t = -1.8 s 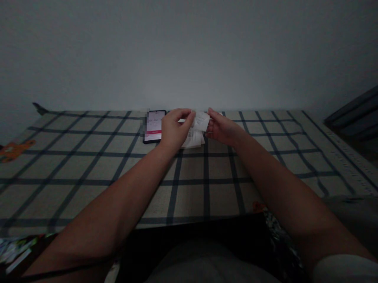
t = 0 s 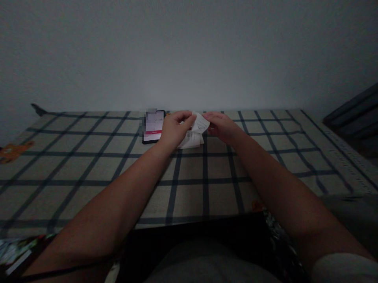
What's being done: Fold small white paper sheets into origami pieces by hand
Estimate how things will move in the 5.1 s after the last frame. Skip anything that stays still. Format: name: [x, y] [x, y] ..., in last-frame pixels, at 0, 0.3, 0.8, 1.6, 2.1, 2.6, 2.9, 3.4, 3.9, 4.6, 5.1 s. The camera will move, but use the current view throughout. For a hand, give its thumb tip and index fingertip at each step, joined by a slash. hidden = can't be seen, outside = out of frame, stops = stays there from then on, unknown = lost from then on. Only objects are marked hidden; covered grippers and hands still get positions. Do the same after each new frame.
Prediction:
right hand: [201, 116]/[202, 121] [199, 121]/[200, 123] [199, 123]/[202, 125] [200, 122]/[200, 124] [198, 121]/[202, 124] [198, 122]/[200, 124] [198, 122]/[199, 124] [197, 122]/[199, 126] [196, 123]/[197, 127] [199, 119]/[200, 122] [198, 121]/[203, 124]

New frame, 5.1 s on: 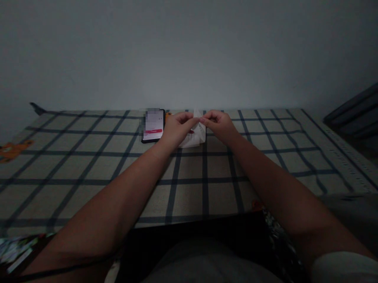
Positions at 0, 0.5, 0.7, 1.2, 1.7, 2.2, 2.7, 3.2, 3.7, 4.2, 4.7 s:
small white folded paper: [199, 125] [201, 124] [200, 123] [198, 121] [198, 120] [196, 119] [195, 118] [192, 116] stops
left hand: [200, 119]/[197, 122] [203, 122]/[201, 120] [201, 121]/[199, 119] [200, 120]/[199, 117] [199, 121]/[196, 125] [196, 118]/[193, 122] [193, 116]/[191, 120] [189, 113]/[188, 118] stops
right hand: [197, 120]/[203, 123] [198, 117]/[204, 119] [201, 112]/[204, 116] [199, 120]/[202, 123] [198, 119]/[202, 120] [196, 121]/[200, 129] [194, 124]/[198, 131] [193, 128]/[197, 134] [194, 127]/[197, 135] [193, 125]/[197, 134] [195, 127]/[201, 135]

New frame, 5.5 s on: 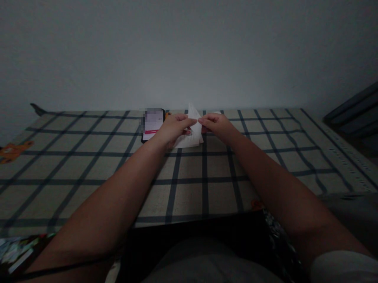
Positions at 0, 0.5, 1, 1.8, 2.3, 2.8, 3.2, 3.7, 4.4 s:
left hand: [199, 121]/[196, 122] [200, 119]/[195, 127] [201, 122]/[196, 128] [197, 113]/[192, 122] [201, 121]/[198, 125] [204, 126]/[199, 131] [199, 119]/[197, 127] [197, 117]/[194, 121] [196, 113]/[196, 119]
right hand: [195, 120]/[200, 125] [198, 118]/[202, 125] [200, 117]/[200, 123] [197, 122]/[199, 123] [198, 119]/[199, 115] [202, 113]/[204, 119] [202, 111]/[200, 118] [195, 122]/[201, 129] [200, 117]/[198, 121]

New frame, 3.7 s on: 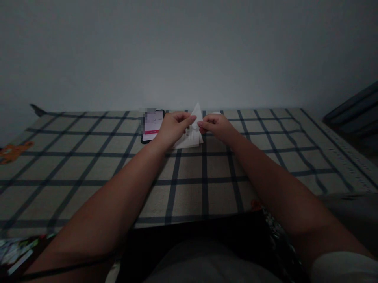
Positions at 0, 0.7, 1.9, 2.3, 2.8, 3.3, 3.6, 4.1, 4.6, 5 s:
left hand: [196, 117]/[194, 122] [196, 114]/[196, 119] [203, 122]/[201, 119] [200, 125]/[200, 120] [195, 117]/[198, 111] [198, 123]/[197, 110] [199, 120]/[196, 120] [201, 123]/[198, 120] [203, 118]/[198, 125] [200, 119]/[194, 124]
right hand: [195, 122]/[200, 129] [200, 117]/[198, 121] [200, 118]/[199, 108] [200, 124]/[200, 121] [205, 123]/[202, 123] [199, 120]/[204, 114] [200, 120]/[204, 114] [199, 118]/[205, 118] [199, 118]/[205, 117] [198, 117]/[202, 121]

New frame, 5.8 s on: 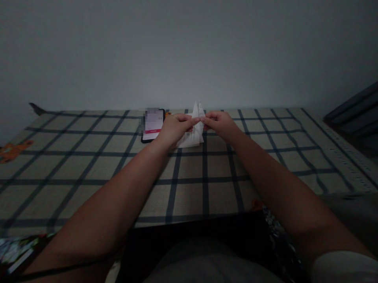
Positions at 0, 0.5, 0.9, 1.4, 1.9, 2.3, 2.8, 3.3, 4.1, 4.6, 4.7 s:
left hand: [203, 118]/[195, 126] [200, 121]/[194, 122] [198, 118]/[192, 113] [199, 119]/[194, 114] [198, 118]/[193, 111] [197, 110]/[194, 121] [197, 118]/[197, 120] [195, 120]/[195, 122] [198, 119]/[195, 124] [197, 117]/[195, 122] [196, 113]/[195, 120]
right hand: [198, 119]/[203, 125] [199, 113]/[202, 118] [197, 124]/[203, 124] [202, 113]/[208, 118] [206, 108]/[212, 112] [196, 128]/[197, 127] [199, 120]/[202, 104] [200, 122]/[199, 103] [198, 123]/[203, 123] [198, 122]/[200, 121] [200, 119]/[201, 116]

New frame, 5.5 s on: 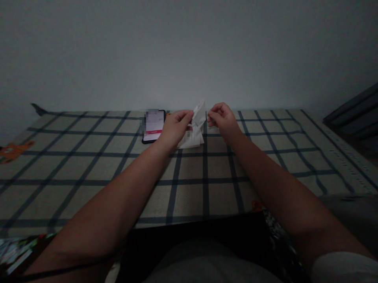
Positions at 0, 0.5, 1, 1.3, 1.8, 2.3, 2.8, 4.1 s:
left hand: [196, 113]/[197, 116] [197, 114]/[196, 116] [199, 121]/[197, 115] [198, 122]/[197, 116] [192, 123]/[196, 115] [199, 119]/[197, 116] [199, 115]/[197, 118] [205, 129]/[199, 112]
right hand: [206, 111]/[211, 113] [199, 118]/[203, 119] [201, 117]/[203, 109] [200, 119]/[203, 113] [207, 122]/[204, 122] [202, 117]/[203, 113] [201, 119]/[203, 120] [204, 112]/[206, 112]

